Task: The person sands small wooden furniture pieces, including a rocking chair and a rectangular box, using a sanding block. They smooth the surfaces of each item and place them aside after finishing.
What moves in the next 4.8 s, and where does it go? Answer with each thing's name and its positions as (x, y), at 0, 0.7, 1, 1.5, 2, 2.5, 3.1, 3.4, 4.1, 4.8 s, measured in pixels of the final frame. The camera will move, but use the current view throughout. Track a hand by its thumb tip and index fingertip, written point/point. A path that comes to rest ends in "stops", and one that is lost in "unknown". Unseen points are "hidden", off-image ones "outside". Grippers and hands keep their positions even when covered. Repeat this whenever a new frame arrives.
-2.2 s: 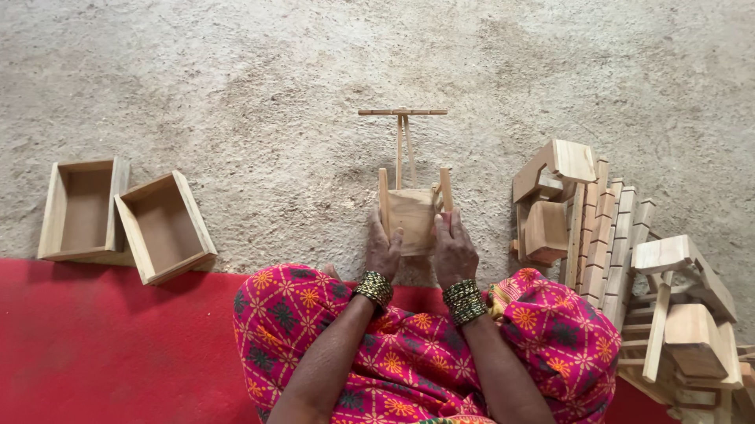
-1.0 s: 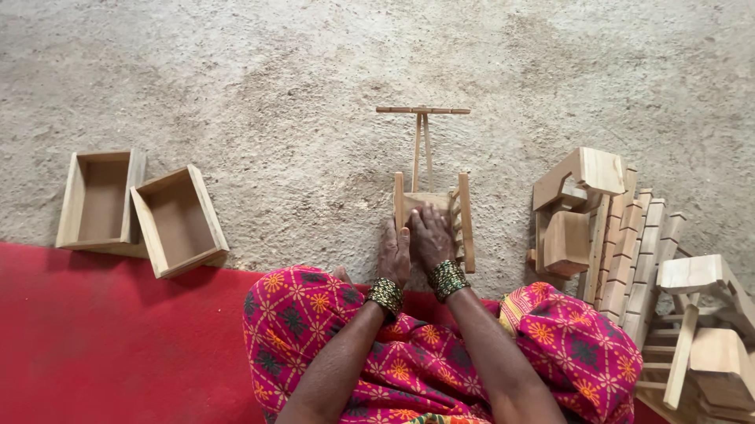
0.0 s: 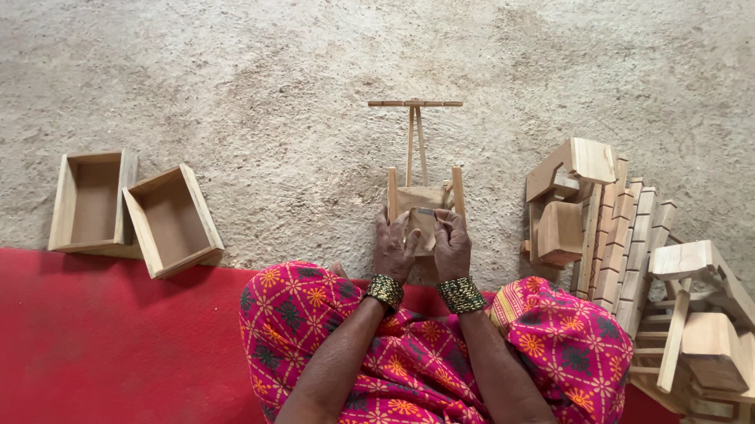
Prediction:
wooden toy bullock cart: (422, 197) (421, 198) (422, 196) (420, 185) (422, 198) (424, 198) (426, 199) (436, 194) (428, 168) (417, 178)
small piece of sandpaper: (425, 217) hidden hidden hidden hidden (418, 242) (484, 229) (481, 223) (453, 205) hidden
left hand: (418, 230)/(406, 213) (408, 228)/(395, 204) (404, 222)/(384, 203) (406, 225)/(389, 211) (402, 218)/(388, 210) (412, 221)/(390, 211) (394, 224)/(384, 205) (396, 221)/(393, 191) (396, 210)/(385, 190) (369, 215)/(359, 201)
right hand: (438, 223)/(439, 213) (431, 211)/(429, 194) (415, 230)/(410, 205) (413, 217)/(404, 181) (410, 254)/(403, 229) (424, 240)/(421, 232) (492, 221)/(491, 215) (482, 221)/(480, 215) (453, 209)/(453, 200) (453, 225)/(443, 215)

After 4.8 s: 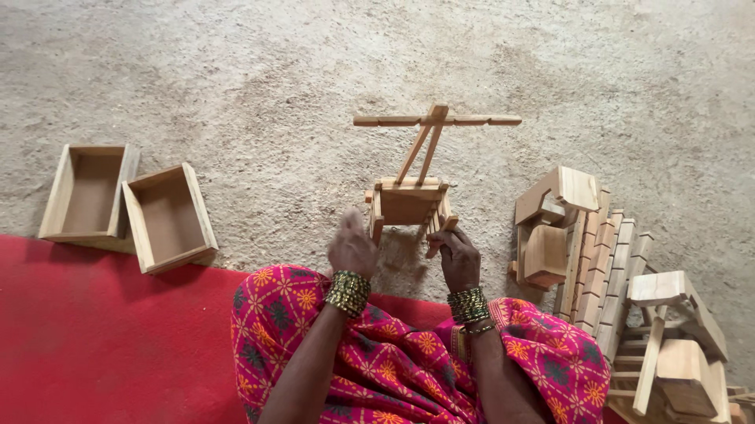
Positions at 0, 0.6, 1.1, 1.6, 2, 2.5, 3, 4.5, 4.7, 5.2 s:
wooden toy bullock cart: (412, 196) (416, 195) (418, 199) (419, 198) (419, 193) (401, 201) (384, 214) (392, 194) (390, 193) (416, 179)
small piece of sandpaper: hidden hidden (483, 123) (475, 127) (476, 127) hidden hidden (435, 192) (421, 180) hidden
left hand: (362, 228)/(354, 214) (397, 132)/(399, 107) (399, 147)/(403, 122) (399, 143)/(404, 117) (394, 136)/(402, 111) (384, 131)/(386, 83) (413, 104)/(429, 83) (416, 102)/(405, 102) (411, 100)/(396, 101) (402, 106)/(386, 109)
right hand: (444, 243)/(434, 233) (457, 235)/(450, 230) (503, 124)/(494, 104) (491, 134)/(481, 123) (488, 136)/(486, 117) (418, 139)/(410, 114) (378, 144)/(380, 120) (446, 192)/(444, 175) (433, 179)/(430, 157) (388, 178)/(392, 152)

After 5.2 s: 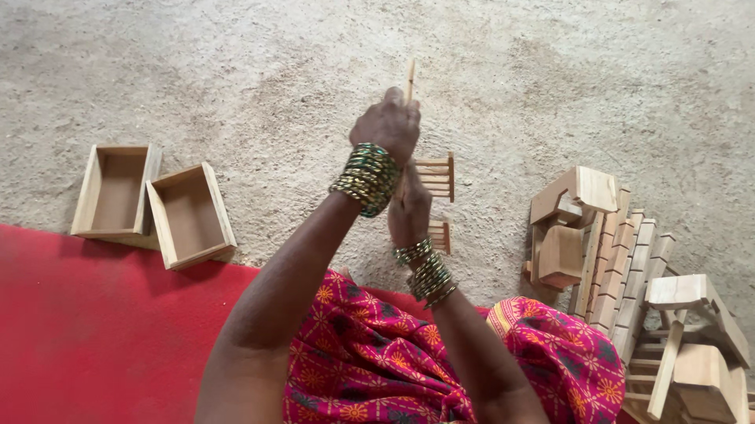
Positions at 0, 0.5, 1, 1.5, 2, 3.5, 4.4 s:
wooden toy bullock cart: (429, 178) (432, 181) (436, 182) (430, 183) (430, 184) (448, 169) (432, 198)
left hand: (417, 105)/(400, 107) (415, 112)/(398, 117) (422, 111)/(406, 118) (423, 113)/(408, 121) (425, 120)/(407, 121) (488, 97)/(459, 122) (473, 115)/(450, 123)
right hand: (402, 176)/(406, 150) (387, 175)/(400, 147) (396, 180)/(404, 157) (398, 187)/(406, 165) (405, 193)/(410, 167) (478, 196)/(490, 161) (481, 196)/(492, 166)

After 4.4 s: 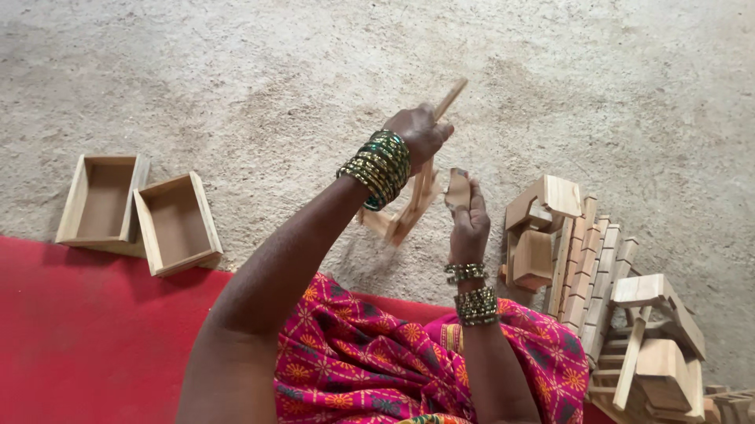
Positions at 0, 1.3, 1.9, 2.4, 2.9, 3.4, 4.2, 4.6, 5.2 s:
wooden toy bullock cart: (413, 205) (413, 230) (399, 220) (379, 224) (393, 215) (397, 219) (399, 239) (392, 220) (393, 208)
small piece of sandpaper: (458, 192) hidden (422, 214) (391, 167) (416, 205) (421, 186) (448, 209) (369, 175) (381, 216)
left hand: (448, 128)/(429, 135) (470, 185)/(462, 139) (421, 148)/(414, 101) (406, 125)/(383, 91) (400, 134)/(402, 86) (422, 169)/(407, 166) (427, 200)/(419, 191) (358, 177)/(352, 183) (382, 218)/(375, 227)
right hand: (459, 204)/(469, 175) (445, 217)/(456, 190) (434, 231)/(433, 206) (396, 190)/(395, 165) (426, 221)/(426, 197) (432, 181)/(433, 172) (437, 157)/(433, 138) (466, 152)/(470, 138) (475, 171)/(481, 153)

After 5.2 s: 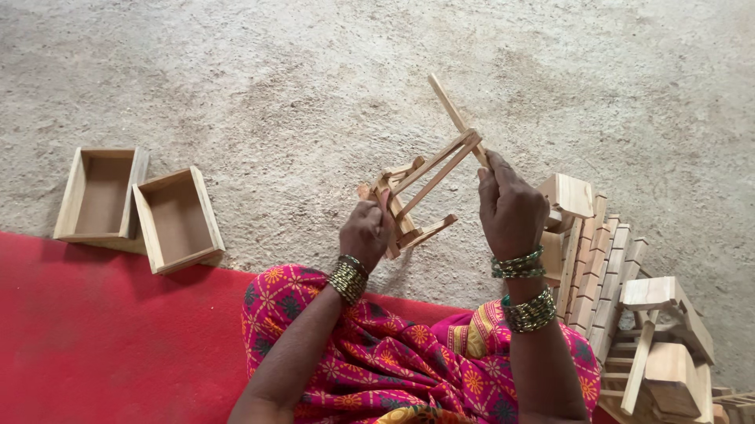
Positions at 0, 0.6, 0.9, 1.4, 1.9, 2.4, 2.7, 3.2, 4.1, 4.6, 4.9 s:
wooden toy bullock cart: (400, 206) (394, 206) (415, 178) (423, 183) (394, 199) (400, 201) (402, 198) (402, 202) (404, 202) (411, 199) (417, 197)
small piece of sandpaper: (386, 212) (376, 207) hidden hidden hidden hidden hidden (352, 207) hidden hidden (386, 216)
left hand: (387, 215)/(379, 223) (372, 213)/(371, 202) (400, 188)/(389, 168) (418, 200)/(406, 171) (456, 171)/(453, 134) (370, 182)/(367, 164) (383, 190)/(375, 171) (344, 206)/(331, 187) (372, 259)/(384, 244) (373, 201)/(371, 182) (379, 228)/(383, 204)
right hand: (485, 169)/(492, 151) (466, 184)/(472, 164) (448, 184)/(457, 162) (487, 168)/(497, 150) (473, 175)/(484, 153) (476, 177)/(484, 153) (476, 171)/(482, 152) (499, 167)/(505, 147) (502, 165)/(509, 145) (510, 179)/(519, 158) (526, 174)/(534, 156)

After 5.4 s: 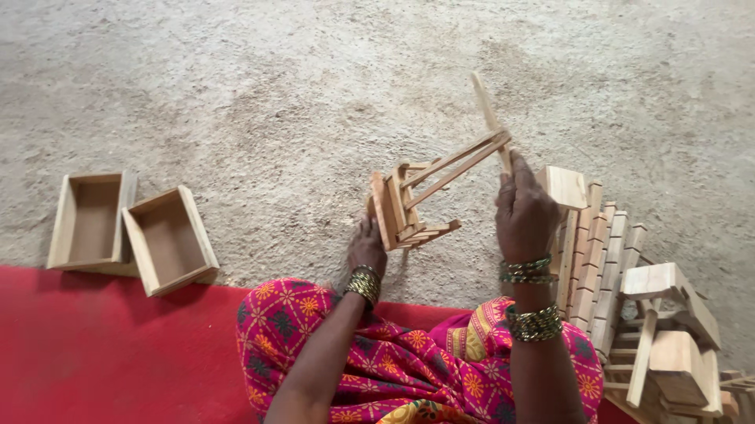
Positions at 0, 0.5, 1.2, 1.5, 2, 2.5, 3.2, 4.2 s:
wooden toy bullock cart: (406, 200) (402, 201) (391, 206) (383, 215) (384, 216) (379, 223) stops
small piece of sandpaper: hidden hidden hidden hidden hidden hidden (356, 238) (368, 249)
left hand: (370, 241)/(373, 211) (352, 226)/(348, 202) (360, 242)/(354, 223) (382, 263)/(374, 236) (366, 239)/(358, 215) (362, 243)/(358, 232) (354, 245)/(356, 246) (369, 249)/(386, 244)
right hand: (509, 173)/(515, 151) (492, 169)/(503, 146) (468, 180)/(471, 151) (451, 200)/(451, 164) (445, 208)/(450, 174) (446, 214)/(449, 180) (429, 224)/(427, 210) (452, 302)/(460, 266)

